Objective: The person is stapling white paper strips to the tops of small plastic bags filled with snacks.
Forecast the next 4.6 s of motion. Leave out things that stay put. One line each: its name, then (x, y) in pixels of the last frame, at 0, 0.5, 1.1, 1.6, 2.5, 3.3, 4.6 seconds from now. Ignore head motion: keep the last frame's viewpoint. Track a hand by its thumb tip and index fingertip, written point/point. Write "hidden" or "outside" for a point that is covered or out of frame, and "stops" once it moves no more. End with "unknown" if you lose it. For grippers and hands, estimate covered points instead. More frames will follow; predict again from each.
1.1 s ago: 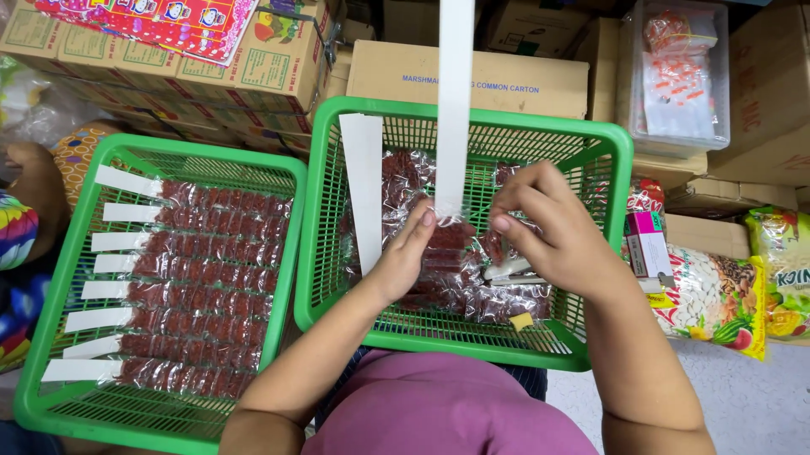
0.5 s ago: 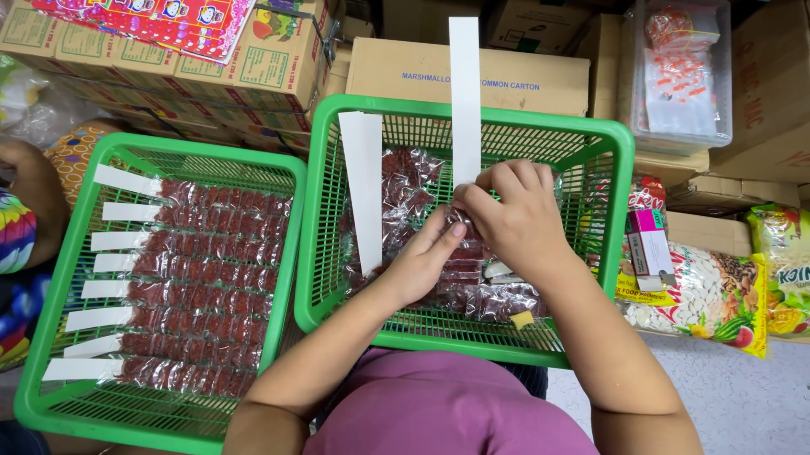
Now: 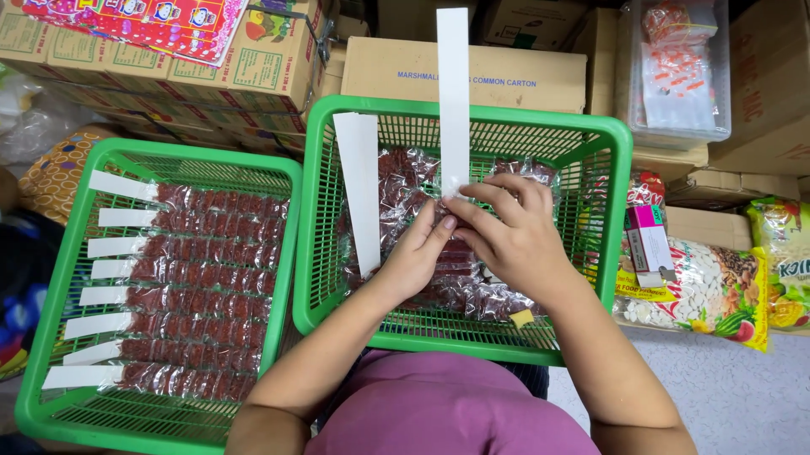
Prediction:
white paper strip with attached snack bags: (454, 158) (456, 162) (462, 160) (466, 164) (506, 184) (497, 187) (452, 183)
grey stapler: (503, 272) (503, 272) (511, 268) (601, 239) (548, 175) (539, 187) (498, 269)
left hand: (452, 214)/(464, 196) (445, 219)/(454, 207) (462, 221)/(471, 221) (457, 224)/(469, 227) (469, 243)/(470, 233) (463, 244)/(466, 238) (444, 237)/(447, 210)
right hand: (454, 227)/(447, 202) (469, 234)/(471, 192) (517, 288)/(509, 258) (629, 232)/(587, 216) (590, 155)/(534, 140) (558, 168)/(530, 154) (486, 239)/(485, 199)

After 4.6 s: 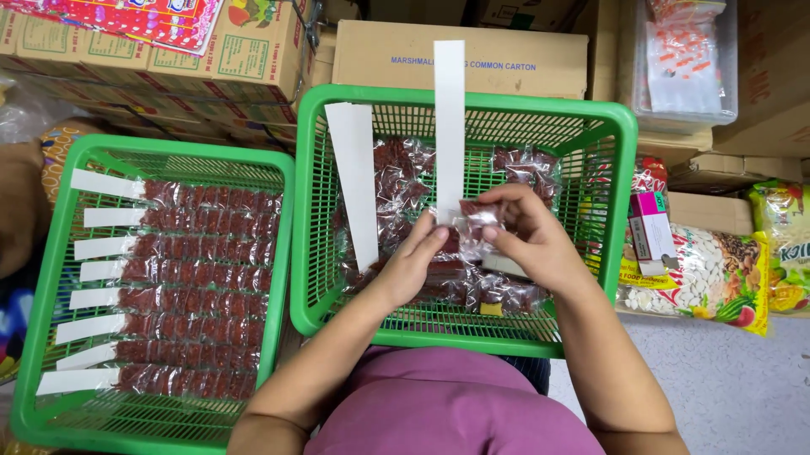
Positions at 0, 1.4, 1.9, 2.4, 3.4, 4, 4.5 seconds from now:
white paper strip with attached snack bags: (449, 174) (468, 181) (468, 181) (460, 177) (493, 192) (502, 196) (466, 184)
grey stapler: (508, 265) (508, 265) (508, 265) (505, 264) (561, 165) (528, 193) (548, 187)
small clear bag of red snacks: (478, 222) (467, 223) (466, 222) (458, 218) (477, 238) (476, 239) (459, 229)
left hand: (443, 231)/(444, 203) (465, 236)/(476, 214) (464, 235)/(475, 215) (455, 227)/(472, 222) (479, 249)/(484, 244) (474, 252)/(474, 244) (461, 238)/(473, 232)
right hand: (485, 233)/(485, 191) (466, 219)/(484, 206) (465, 217)/(482, 202) (508, 288)/(509, 254) (590, 150)/(557, 133) (523, 184)/(521, 161) (531, 185)/(549, 158)

